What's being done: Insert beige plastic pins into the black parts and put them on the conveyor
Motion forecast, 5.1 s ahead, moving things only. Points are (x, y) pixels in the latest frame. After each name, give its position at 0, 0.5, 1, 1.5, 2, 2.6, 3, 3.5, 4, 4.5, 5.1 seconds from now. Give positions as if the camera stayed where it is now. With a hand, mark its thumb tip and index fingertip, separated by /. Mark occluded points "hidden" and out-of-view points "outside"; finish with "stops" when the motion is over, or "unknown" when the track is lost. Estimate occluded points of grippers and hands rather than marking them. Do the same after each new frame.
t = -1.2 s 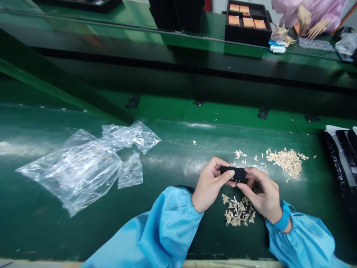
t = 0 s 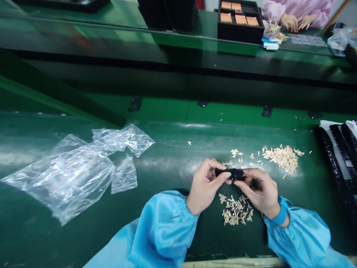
black rectangular plastic part: (230, 173) (231, 175) (231, 175) (227, 172) (227, 171) (251, 108) stops
left hand: (232, 172)/(221, 170) (231, 175)/(225, 174) (231, 177)/(226, 177) (230, 167)/(222, 166) (229, 167)/(221, 167) (222, 156)/(225, 156) (223, 157)/(227, 159) (237, 173)/(235, 184) (233, 176)/(232, 181) (232, 177)/(238, 178) (233, 178)/(239, 179)
right hand: (238, 182)/(242, 173) (237, 183)/(238, 175) (238, 183)/(240, 178) (237, 180)/(239, 156) (238, 180)/(239, 163) (242, 169)/(242, 165) (237, 188)/(237, 192) (243, 176)/(237, 178) (236, 176)/(238, 181) stops

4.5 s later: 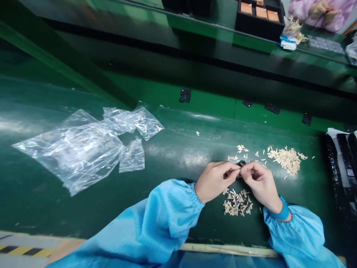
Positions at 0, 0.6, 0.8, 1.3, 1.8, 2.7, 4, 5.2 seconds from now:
small beige pin: hidden hidden hidden hidden (240, 171) (239, 171) hidden (245, 164)
left hand: (237, 171)/(241, 173) (238, 172)/(243, 174) (237, 173)/(243, 174) (234, 173)/(239, 177) (231, 163)/(234, 169) (236, 170)/(236, 174) (234, 171)/(235, 176) (237, 178)/(236, 174)
right hand: (241, 170)/(241, 175) (242, 171)/(242, 177) (242, 172)/(242, 177) (241, 173)/(242, 177) (244, 170)/(244, 173) (242, 171)/(242, 174) (242, 175)/(237, 173) (251, 166)/(248, 167)

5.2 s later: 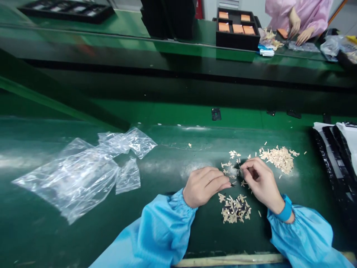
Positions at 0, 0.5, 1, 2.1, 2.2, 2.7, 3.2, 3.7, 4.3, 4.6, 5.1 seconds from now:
black rectangular plastic part: (216, 114) (216, 114) (216, 114) (238, 156) (238, 166) (223, 167) (220, 166) (218, 166) (219, 166) (220, 166) (222, 166)
left hand: (230, 184)/(228, 180) (232, 193)/(228, 186) (228, 171)/(227, 166) (231, 154)/(233, 149) (233, 166)/(234, 156) (231, 166)/(218, 169) (229, 168)/(220, 171) (230, 168)/(220, 171) (231, 168)/(220, 171) stops
right hand: (244, 170)/(242, 171) (233, 194)/(236, 197) (236, 185)/(241, 188) (242, 171)/(245, 175) (241, 172)/(244, 176) (239, 177)/(241, 181) (237, 181)/(237, 184) stops

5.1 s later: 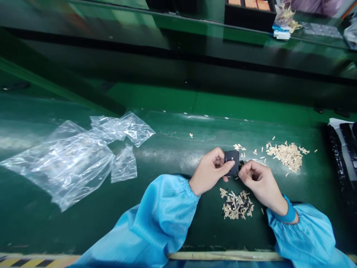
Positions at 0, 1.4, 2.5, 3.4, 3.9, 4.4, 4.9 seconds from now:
left hand: (237, 162)/(222, 165) (239, 163)/(225, 167) (236, 162)/(225, 167) (234, 160)/(225, 153) stops
right hand: (239, 175)/(241, 178) (235, 176)/(242, 179) (241, 175)/(247, 180) (248, 170)/(249, 169) (248, 170)/(249, 173) (247, 173)/(246, 176) (246, 174)/(244, 178)

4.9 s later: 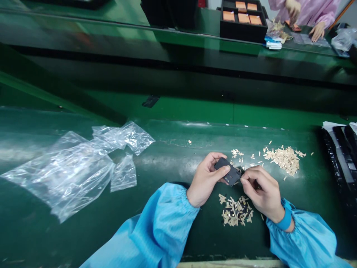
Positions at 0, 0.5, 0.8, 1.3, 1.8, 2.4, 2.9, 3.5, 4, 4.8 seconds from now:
black rectangular plastic part: (228, 171) (227, 169) (229, 170) (229, 171) (231, 174) (232, 176) (232, 175) (279, 114) hidden hidden
black rectangular plastic part: (151, 101) (151, 101) (151, 101) (151, 101) (151, 101) (151, 101) (151, 101) (151, 101) (167, 120) (197, 153)
left hand: (232, 166)/(225, 159) (230, 164)/(222, 158) (232, 165)/(222, 163) (233, 167)/(222, 166) (235, 170)/(224, 166) (235, 175)/(224, 173) (234, 175)/(224, 172) (232, 166)/(232, 162) (197, 113)/(196, 107) (212, 139)/(212, 137)
right hand: (243, 179)/(242, 183) (241, 181)/(237, 181) (238, 183)/(241, 164) (239, 181)/(241, 168) (235, 183)/(236, 166) (239, 182)/(242, 178) (241, 181)/(243, 178) (265, 157)/(261, 146) (248, 169)/(245, 170) (228, 196)/(226, 199)

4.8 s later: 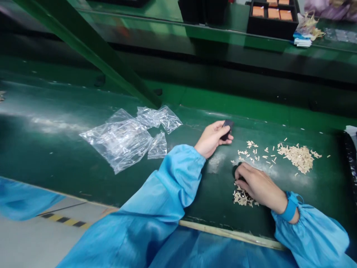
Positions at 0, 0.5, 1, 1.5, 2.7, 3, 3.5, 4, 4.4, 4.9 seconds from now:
black rectangular plastic part: (226, 130) (239, 153) (244, 155) (242, 150) (240, 152) (239, 146) (236, 145) (238, 151) stops
small beige pin: hidden (248, 176) (248, 169) (247, 166) (247, 165) (247, 161) (246, 160) (246, 164) (246, 167) hidden
left hand: (231, 127)/(230, 126) (245, 162)/(244, 156) (247, 171)/(245, 159) (245, 165)/(243, 157) (246, 169)/(240, 165) (250, 160)/(243, 160) (246, 160)/(240, 157) (242, 164)/(241, 158) stops
right hand: (239, 180)/(237, 182) (248, 172)/(251, 175) (249, 165)/(251, 167) (250, 164)/(251, 164) (254, 164)/(252, 167) (250, 168)/(246, 167) (249, 169)/(246, 168) (247, 168)/(249, 171) (245, 167)/(248, 171) (247, 165)/(248, 170)

